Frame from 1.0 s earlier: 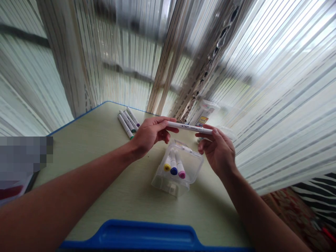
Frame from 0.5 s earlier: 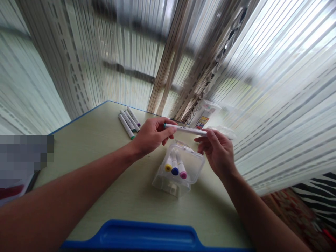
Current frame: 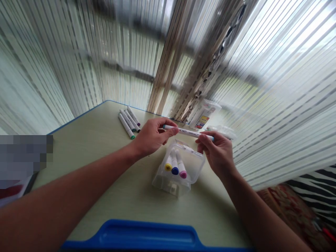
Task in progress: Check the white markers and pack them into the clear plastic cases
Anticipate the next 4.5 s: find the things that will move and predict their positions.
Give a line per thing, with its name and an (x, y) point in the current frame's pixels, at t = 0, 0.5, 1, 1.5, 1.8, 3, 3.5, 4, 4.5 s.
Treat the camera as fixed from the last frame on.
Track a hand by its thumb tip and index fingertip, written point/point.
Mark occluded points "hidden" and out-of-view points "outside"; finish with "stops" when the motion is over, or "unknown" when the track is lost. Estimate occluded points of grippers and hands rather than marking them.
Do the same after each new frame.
left hand: (180, 132)/(178, 129) (171, 124)/(176, 123) (183, 133)/(179, 131) (173, 121)/(177, 124) (172, 124)/(177, 126) (178, 127)/(178, 128) (178, 130)/(178, 127) (175, 127)/(178, 126) (180, 130)/(178, 129)
right hand: (200, 136)/(201, 135) (211, 132)/(203, 129) (201, 136)/(202, 133) (210, 131)/(201, 129) (208, 132)/(202, 131) (205, 133)/(204, 132) (204, 134)/(202, 133) (208, 133)/(203, 131) (205, 134)/(203, 132)

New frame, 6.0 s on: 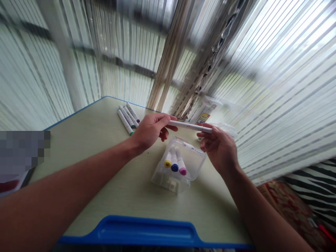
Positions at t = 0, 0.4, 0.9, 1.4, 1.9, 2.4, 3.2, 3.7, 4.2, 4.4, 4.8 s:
left hand: (173, 118)/(178, 120) (180, 125)/(178, 126) (179, 123)/(178, 125) (172, 117)/(177, 122) (181, 129)/(177, 127) (173, 120)/(177, 122) (179, 124)/(178, 123) (171, 118)/(176, 120) (182, 128)/(177, 127) (182, 128)/(176, 128) (176, 119)/(177, 122)
right hand: (212, 128)/(204, 126) (205, 130)/(203, 129) (209, 128)/(203, 127) (213, 127)/(204, 127) (202, 133)/(203, 131) (211, 128)/(204, 127) (207, 129)/(203, 127) (213, 127)/(203, 127) (203, 132)/(203, 131) (202, 133)/(203, 132) (212, 129)/(203, 127)

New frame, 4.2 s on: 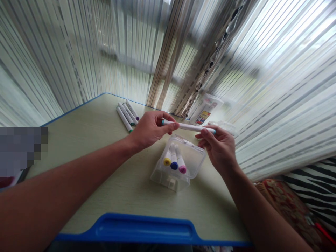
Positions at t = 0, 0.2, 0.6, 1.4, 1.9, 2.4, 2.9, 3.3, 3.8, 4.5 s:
left hand: (182, 126)/(176, 125) (182, 125)/(176, 125) (176, 116)/(177, 120) (182, 127)/(176, 127) (171, 116)/(176, 119) (182, 127)/(177, 125) (177, 120)/(177, 119) (172, 117)/(176, 119) (182, 127)/(177, 126) (172, 118)/(175, 119)
right hand: (203, 130)/(204, 129) (202, 131)/(203, 129) (212, 126)/(204, 125) (203, 130)/(203, 129) (213, 126)/(205, 126) (201, 131)/(202, 128) (208, 128)/(203, 126) (212, 127)/(205, 125) (202, 131)/(204, 129) (209, 128)/(203, 125)

